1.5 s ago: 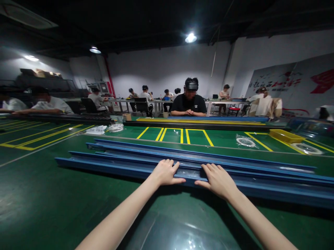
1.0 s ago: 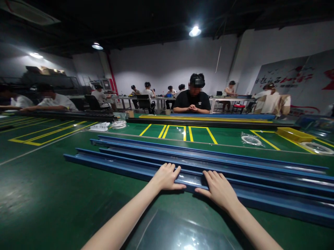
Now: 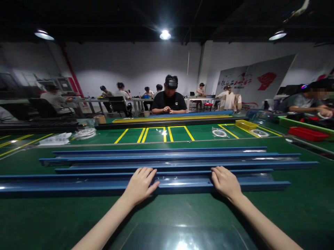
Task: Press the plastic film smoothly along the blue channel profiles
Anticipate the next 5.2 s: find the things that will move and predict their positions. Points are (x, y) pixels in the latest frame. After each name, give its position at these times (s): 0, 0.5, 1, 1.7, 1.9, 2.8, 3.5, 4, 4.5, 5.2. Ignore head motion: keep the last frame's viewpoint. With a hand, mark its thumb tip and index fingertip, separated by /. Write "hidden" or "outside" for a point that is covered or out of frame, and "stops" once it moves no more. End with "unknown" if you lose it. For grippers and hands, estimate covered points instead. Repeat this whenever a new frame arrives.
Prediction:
long blue channel profile: (144, 184) (116, 186) (100, 186) (102, 184) (107, 184) (106, 183) (110, 183) stops
clear plastic film sheet: (183, 237) (183, 237) (183, 237) (183, 237) (183, 237) (183, 237) (189, 239) (191, 234) (192, 194) (163, 177)
left hand: (158, 181)/(158, 171) (175, 179)/(173, 176) (152, 178)/(154, 173) (174, 190)/(179, 186) (175, 193)/(180, 191) (174, 189)/(177, 189) (177, 188)/(180, 190) (186, 230)/(182, 208) (160, 187)/(157, 190) (127, 157)/(125, 158)
right hand: (212, 172)/(211, 173) (186, 175)/(185, 177) (210, 171)/(210, 177) (210, 172)/(206, 170) (209, 173)/(206, 170) (219, 249)/(208, 225) (211, 241)/(205, 219) (211, 228)/(210, 215) (232, 165)/(226, 163) (213, 169)/(211, 162)

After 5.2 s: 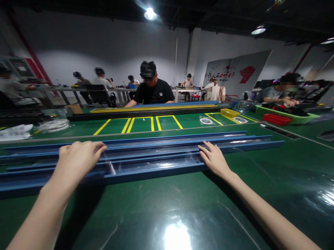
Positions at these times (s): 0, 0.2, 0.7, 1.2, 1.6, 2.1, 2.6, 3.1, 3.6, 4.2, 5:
clear plastic film sheet: (149, 163) (144, 163) (141, 165) (141, 165) (137, 165) (132, 166) (126, 167) (123, 167) (119, 167) (117, 168) (126, 166)
left hand: (106, 146)/(104, 148) (108, 150)/(105, 146) (151, 171)/(150, 156) (148, 171)/(148, 156) unknown
right hand: (201, 153)/(198, 147) (200, 154)/(197, 147) (199, 158)/(197, 147) (202, 158)/(199, 147) (227, 161)/(208, 151) (216, 154)/(204, 149) (193, 176)/(188, 159) (185, 167)/(181, 157) (178, 173)/(178, 157) (182, 174)/(177, 159) (203, 167)/(197, 158)

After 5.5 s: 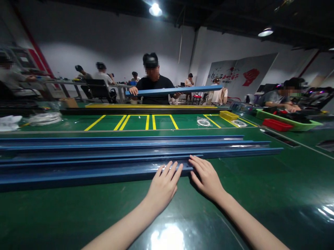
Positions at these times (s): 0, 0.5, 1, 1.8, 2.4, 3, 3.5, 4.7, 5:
clear plastic film sheet: (117, 167) (117, 166) (119, 167) (122, 166) (125, 166) (127, 166) (132, 165) (138, 166) (146, 164)
left hand: (177, 181)/(183, 166) (176, 180)/(176, 165) (178, 182)/(181, 167) (177, 181)/(181, 168) (178, 183)/(182, 169) (179, 184)/(184, 169) (177, 182)/(182, 168) stops
right hand: (193, 172)/(189, 161) (194, 174)/(191, 164) (193, 176)/(188, 166) (198, 172)/(194, 168) (200, 169)/(198, 167) (192, 182)/(185, 170) (195, 176)/(190, 168) (199, 170)/(195, 167) (188, 184)/(181, 169)

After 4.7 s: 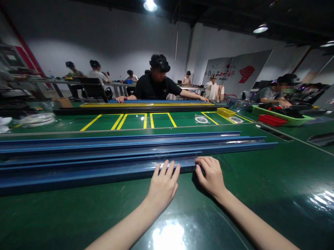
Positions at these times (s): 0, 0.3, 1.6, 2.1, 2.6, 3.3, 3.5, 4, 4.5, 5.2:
clear plastic film sheet: (137, 165) (144, 163) (143, 164) (143, 164) (143, 163) (139, 165) (137, 165) (134, 165) (128, 165) (128, 166)
left hand: (176, 180)/(180, 166) (176, 179)/(179, 165) (177, 180)/(180, 166) (177, 180)/(180, 166) (177, 180)/(181, 166) (158, 158)/(155, 146) (155, 160)/(152, 148) (141, 160)/(139, 148) (133, 159)/(136, 146) (154, 166)/(156, 155)
right hand: (197, 166)/(194, 164) (188, 181)/(180, 166) (198, 165)/(196, 164) (197, 167)/(193, 164) (194, 169)/(189, 164) (198, 165)/(194, 162) (197, 166)/(193, 162) (196, 168)/(191, 163) (195, 169)/(190, 165) (195, 170)/(190, 166)

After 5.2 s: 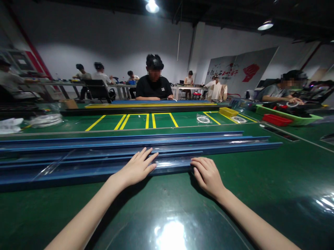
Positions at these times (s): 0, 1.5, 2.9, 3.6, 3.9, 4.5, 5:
left hand: (155, 165)/(157, 154) (185, 170)/(181, 163) stops
right hand: (195, 169)/(191, 165) (204, 153)/(203, 159) (202, 158)/(204, 162) stops

